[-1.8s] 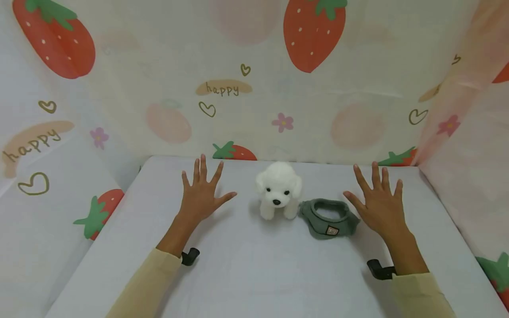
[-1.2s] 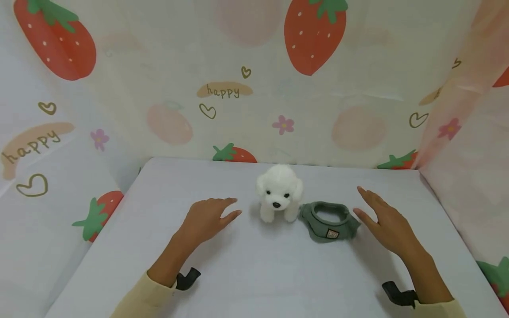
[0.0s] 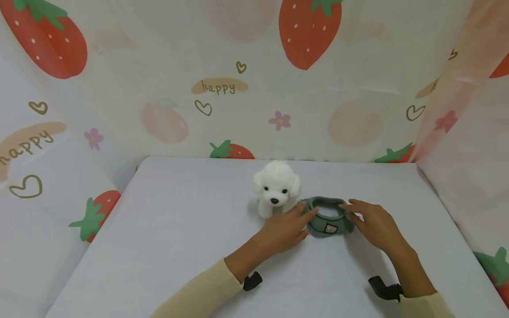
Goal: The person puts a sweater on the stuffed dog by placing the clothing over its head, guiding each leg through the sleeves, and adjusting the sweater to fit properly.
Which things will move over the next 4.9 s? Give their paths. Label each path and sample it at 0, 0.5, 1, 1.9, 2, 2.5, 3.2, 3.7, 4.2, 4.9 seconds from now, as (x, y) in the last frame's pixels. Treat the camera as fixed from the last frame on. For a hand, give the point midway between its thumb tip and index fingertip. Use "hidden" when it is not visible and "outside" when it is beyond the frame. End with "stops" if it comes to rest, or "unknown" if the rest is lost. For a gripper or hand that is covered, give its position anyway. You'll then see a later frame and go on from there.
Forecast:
small green sweater: (328, 218) (329, 218) (330, 218) (331, 201) (326, 197) (297, 182) (279, 175) stops
left hand: (306, 217) (309, 211) (309, 208) (309, 193) (305, 190) (275, 172) (259, 164) unknown
right hand: (335, 209) (336, 212) (338, 212) (341, 190) (336, 186) (308, 170) (291, 163) (298, 177) (287, 194) (287, 190)

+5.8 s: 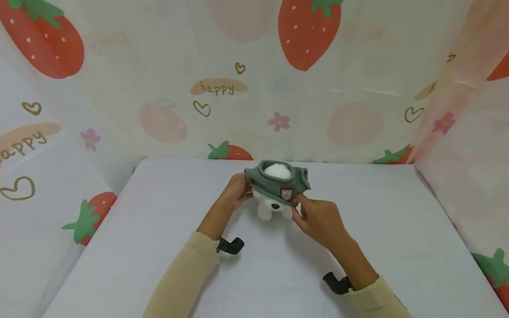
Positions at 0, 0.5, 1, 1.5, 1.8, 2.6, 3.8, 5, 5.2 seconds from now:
white stuffed dog: (275, 200) (277, 198) (277, 198) (277, 194) (277, 194) (277, 184) (276, 186) stops
small green sweater: (277, 184) (277, 182) (276, 181) (277, 190) (277, 185) (277, 192) (277, 196) (278, 200) (278, 203)
left hand: (252, 176) (249, 178) (250, 181) (249, 190) (251, 191) (261, 195) (260, 168) (259, 180) (259, 183)
right hand: (290, 205) (303, 190) (298, 189) (298, 199) (294, 199) (285, 215) (287, 172) (291, 182) (291, 186)

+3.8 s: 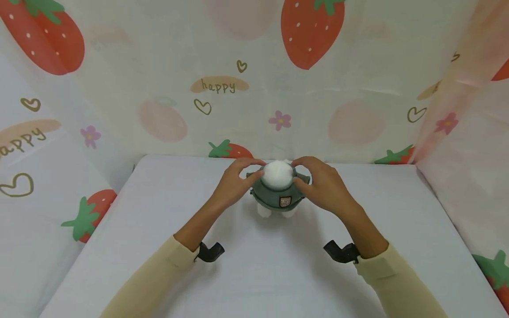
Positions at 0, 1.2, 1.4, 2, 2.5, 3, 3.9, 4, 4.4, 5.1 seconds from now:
small green sweater: (278, 195) (279, 200) (279, 203) (280, 204) (278, 201) (277, 205) (279, 209) (279, 209) (279, 206) (283, 196)
left hand: (261, 168) (260, 179) (260, 182) (260, 185) (266, 196) (277, 210) (256, 186) (257, 185) (254, 182) (261, 183)
right hand: (289, 172) (292, 182) (292, 186) (293, 188) (290, 169) (277, 173) (295, 186) (295, 186) (296, 187) (297, 181)

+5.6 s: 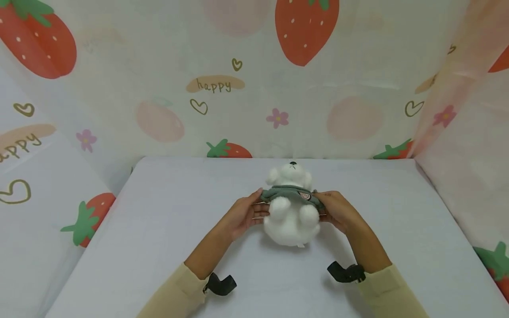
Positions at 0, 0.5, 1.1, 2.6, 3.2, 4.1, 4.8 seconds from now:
white stuffed dog: (290, 207) (290, 213) (291, 215) (289, 218) (289, 217) (291, 215) (285, 214)
small green sweater: (291, 193) (291, 195) (288, 192) (284, 192) (285, 193) (284, 197) (274, 199)
left hand: (264, 193) (265, 198) (267, 199) (272, 201) (272, 199) (270, 190) (266, 188)
right hand: (301, 196) (302, 206) (290, 184) (280, 190) (280, 191) (287, 184) (272, 186)

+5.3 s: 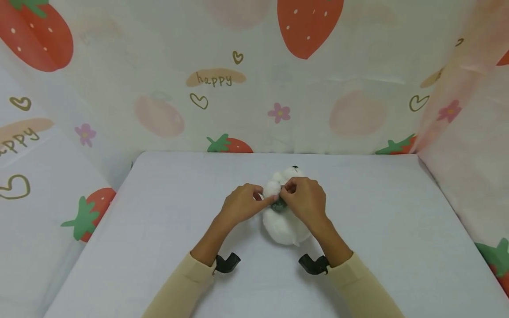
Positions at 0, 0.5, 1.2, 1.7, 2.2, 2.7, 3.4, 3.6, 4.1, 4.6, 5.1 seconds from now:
white stuffed dog: (285, 212) (279, 206) (283, 209) (280, 214) (276, 212) (274, 209) (274, 209) (275, 210) stops
small green sweater: (279, 202) (285, 194) (286, 194) (282, 195) (280, 193) (279, 193) (279, 195) (280, 196) (286, 196) (287, 198) (286, 202)
left hand: (266, 198) (271, 190) (283, 193) (280, 193) (273, 191) (268, 194) (263, 202) (263, 203) (275, 201) (276, 199) (273, 203)
right hand: (279, 189) (306, 171) (294, 192) (281, 194) (277, 188) (281, 186) (284, 190) (286, 190) (286, 193) (285, 195) (290, 194)

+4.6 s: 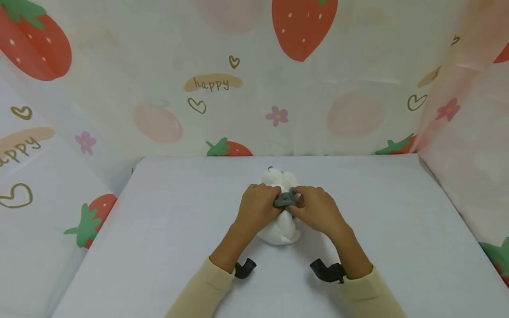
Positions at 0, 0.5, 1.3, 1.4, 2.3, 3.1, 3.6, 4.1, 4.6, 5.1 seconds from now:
left hand: (276, 202) (273, 206) (271, 192) (267, 189) (270, 195) (262, 192) (263, 200) (262, 200) (265, 189) (262, 202)
right hand: (284, 197) (290, 196) (291, 199) (291, 199) (293, 194) (302, 196) (300, 199) (298, 199) (295, 194) (300, 198)

